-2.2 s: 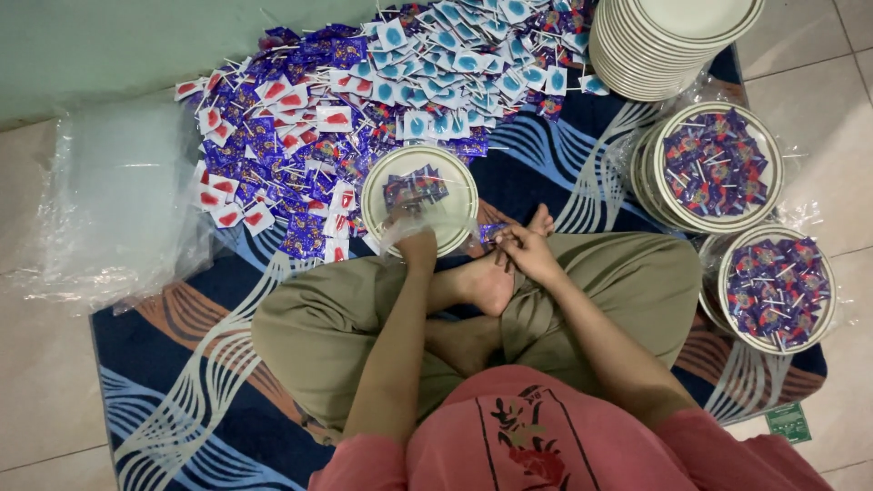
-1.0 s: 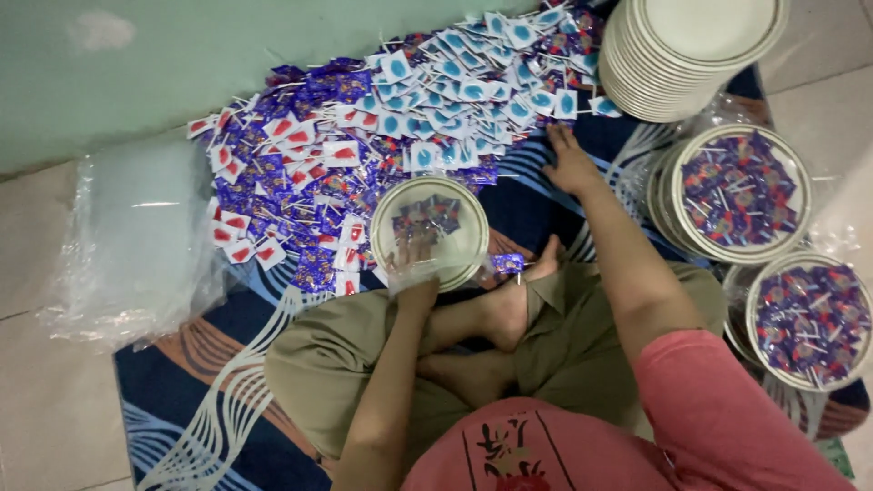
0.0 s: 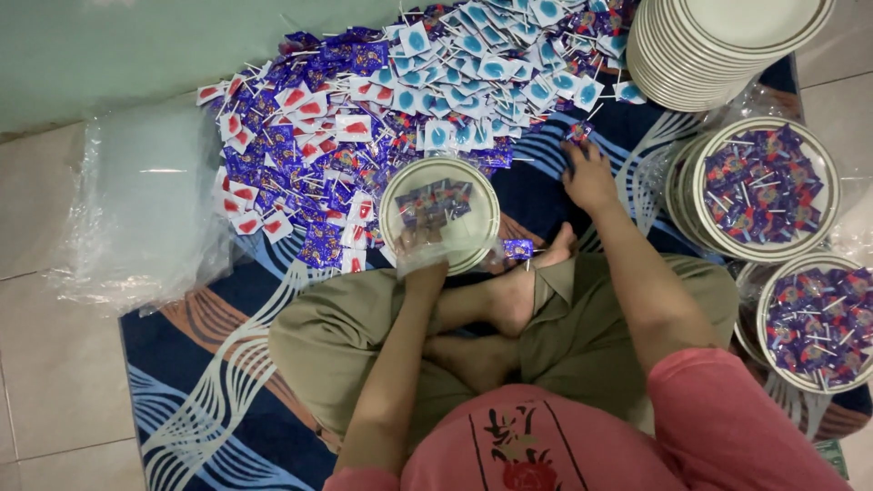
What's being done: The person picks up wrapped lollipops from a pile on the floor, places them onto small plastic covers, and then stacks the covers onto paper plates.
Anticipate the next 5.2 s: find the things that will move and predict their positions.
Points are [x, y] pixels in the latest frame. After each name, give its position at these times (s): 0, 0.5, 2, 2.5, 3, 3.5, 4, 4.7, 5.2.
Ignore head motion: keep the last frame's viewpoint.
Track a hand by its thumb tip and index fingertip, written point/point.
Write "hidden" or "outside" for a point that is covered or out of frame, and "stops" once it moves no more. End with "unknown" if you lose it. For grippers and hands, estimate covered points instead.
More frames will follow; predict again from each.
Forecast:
purple and blue wrapped lollipop: [578, 134] [577, 137] [453, 266] [460, 258] [451, 224] [450, 210] stops
purple and blue wrapped lollipop: hidden hidden hidden hidden hidden hidden [531, 148] [548, 177] [509, 271]
blue lollipop in purple-backed wrapper: hidden hidden hidden hidden hidden [534, 96] [538, 129] [536, 142] [536, 142]
left hand: [436, 238]/[438, 220] [450, 252]/[445, 231] [441, 290]/[448, 286] [458, 248]/[467, 248] [464, 244]/[458, 235] [467, 238]/[463, 226] [472, 240]/[457, 257] [457, 264]/[456, 257] [468, 286]/[476, 276]
right hand: [566, 172]/[563, 146] [565, 181]/[565, 152] [529, 266]/[530, 253] [538, 257]/[538, 248] [522, 223]/[526, 216] [523, 149]/[524, 123] [526, 160]/[521, 152] [553, 193]/[552, 174] [519, 263]/[525, 259]

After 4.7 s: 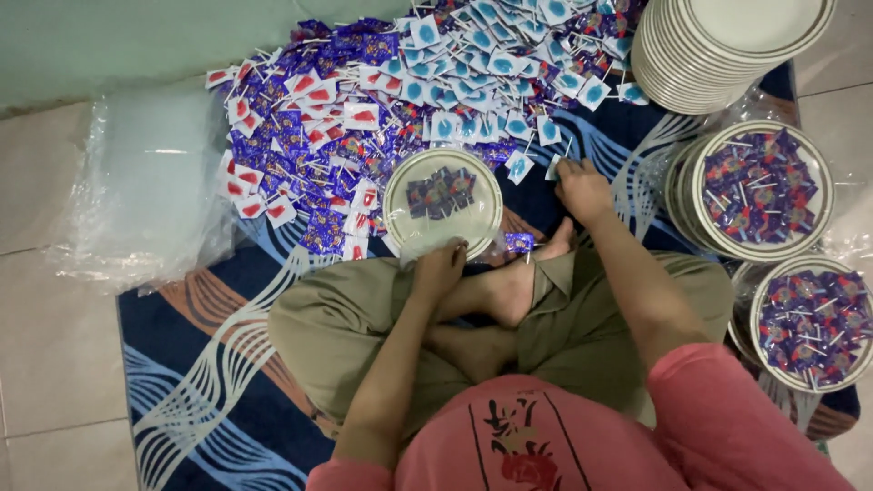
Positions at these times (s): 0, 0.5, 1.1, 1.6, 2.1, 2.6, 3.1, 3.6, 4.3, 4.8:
purple and blue wrapped lollipop: [557, 168] [518, 253] [455, 254] [423, 232] [419, 214] [415, 207] stops
blue lollipop in purple-backed wrapper: [548, 131] [548, 131] [548, 131] [548, 131] [548, 131] [542, 129] [565, 168] [515, 247] [483, 271] [445, 256]
left hand: [464, 249]/[463, 243] [476, 269]/[484, 260] [459, 280]/[461, 273] [432, 240]/[433, 235] [427, 229]/[432, 229] [435, 244]/[440, 244] [443, 251]/[449, 247] [486, 259]/[486, 239] [482, 279]/[476, 262] [450, 261]/[444, 257]
right hand: [560, 184]/[560, 165] [527, 248]/[533, 244] [523, 249]/[526, 241] [528, 250]/[529, 241] [527, 243]/[530, 235] [536, 178]/[533, 150] [560, 173]/[561, 156] [532, 257]/[523, 231] [492, 281]/[483, 254] [518, 258]/[513, 238]

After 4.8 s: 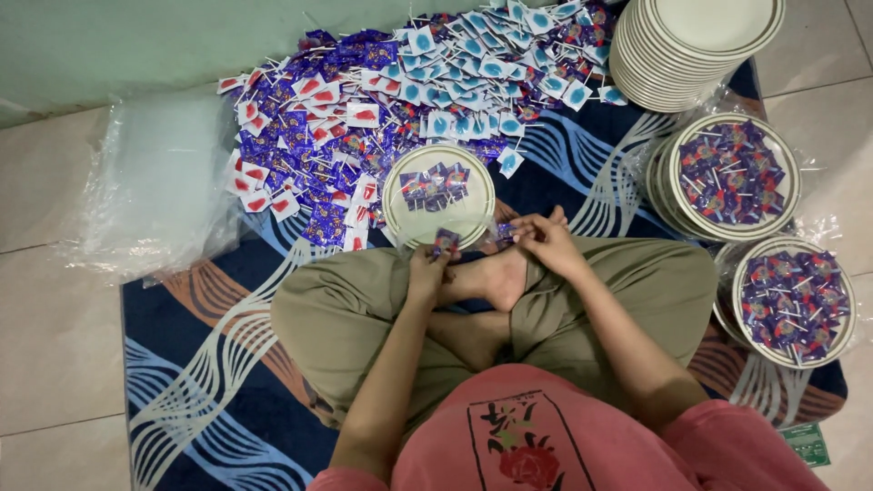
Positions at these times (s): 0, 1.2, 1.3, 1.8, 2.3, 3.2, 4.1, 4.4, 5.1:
blue lollipop in purple-backed wrapper: [445, 244] [430, 207] [429, 207] [427, 201] [430, 196] [431, 197] [420, 198] stops
blue lollipop in purple-backed wrapper: [509, 161] [509, 161] [509, 161] [509, 161] [509, 161] [509, 161] [530, 182] [502, 225] [475, 248]
left hand: [450, 249]/[443, 247] [438, 225]/[446, 226] [438, 224]/[447, 223] [454, 224]/[449, 232] [445, 208]/[440, 219] [458, 222]/[452, 236] [448, 235]/[454, 228] [471, 238]/[474, 237] [461, 264]/[466, 266]
right hand: [514, 240]/[508, 223] [523, 233]/[517, 220] [523, 233]/[517, 220] [527, 233]/[520, 220] [531, 232]/[524, 220] [524, 211]/[518, 201] [536, 179]/[533, 174] [519, 211]/[514, 200] [482, 232]/[480, 227]

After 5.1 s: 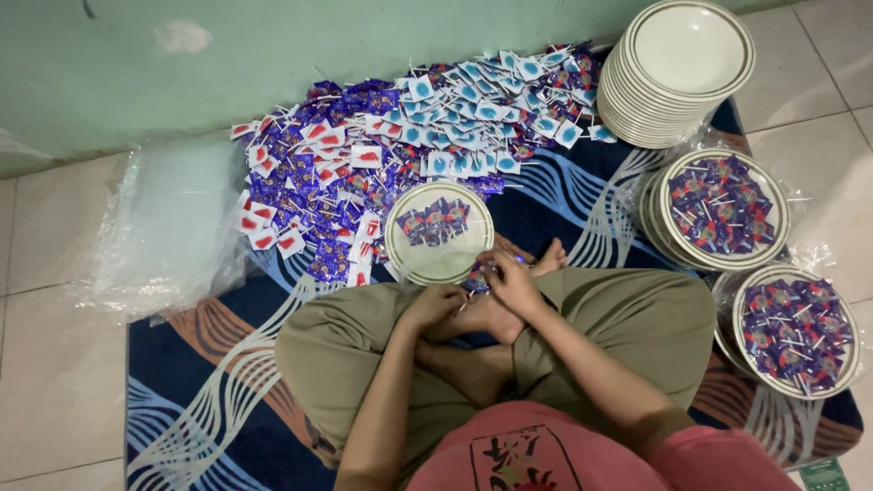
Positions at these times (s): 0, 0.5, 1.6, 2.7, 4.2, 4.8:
blue lollipop in purple-backed wrapper: [476, 278] [429, 260] [435, 229] [441, 230] hidden hidden
blue lollipop in purple-backed wrapper: [507, 162] [507, 162] [507, 162] [473, 278] [444, 240] [443, 230]
left hand: [463, 294]/[468, 297] [437, 267]/[445, 267] [447, 258]/[455, 269] [472, 269]/[471, 269] [452, 257]/[447, 262] [457, 254]/[452, 259]
right hand: [482, 263]/[480, 258] [532, 235]/[528, 230] [532, 179]/[524, 151] [492, 292]/[490, 292] [512, 251]/[506, 248] [514, 243]/[507, 239]

